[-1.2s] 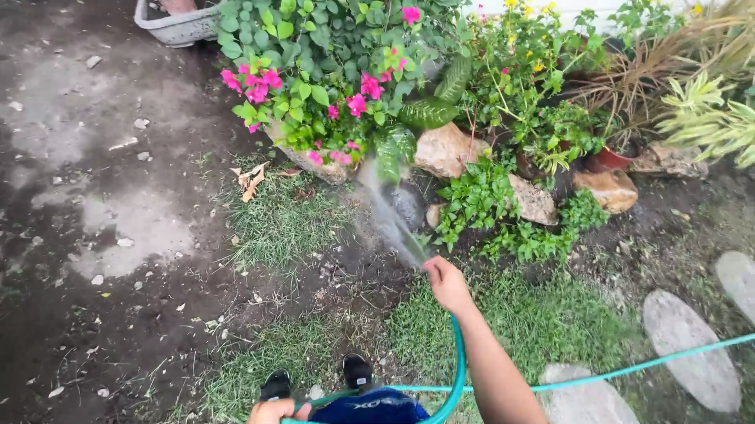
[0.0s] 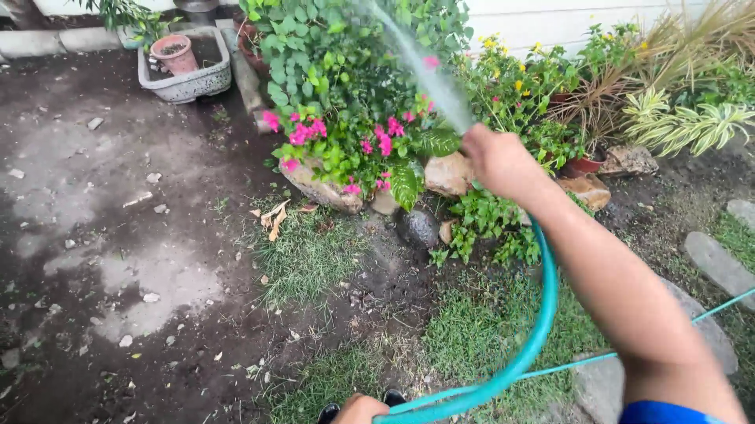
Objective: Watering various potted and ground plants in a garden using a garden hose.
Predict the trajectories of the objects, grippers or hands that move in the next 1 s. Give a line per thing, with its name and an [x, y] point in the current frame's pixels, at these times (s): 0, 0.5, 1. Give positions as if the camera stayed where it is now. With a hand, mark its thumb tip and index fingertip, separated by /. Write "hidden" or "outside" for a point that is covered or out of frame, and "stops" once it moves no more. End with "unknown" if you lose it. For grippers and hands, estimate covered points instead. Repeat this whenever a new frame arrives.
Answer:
green garden hose: [545, 312] [556, 314] [570, 288]
right hand: [465, 153]/[466, 167] [458, 194]/[452, 195] [437, 129]/[422, 130]

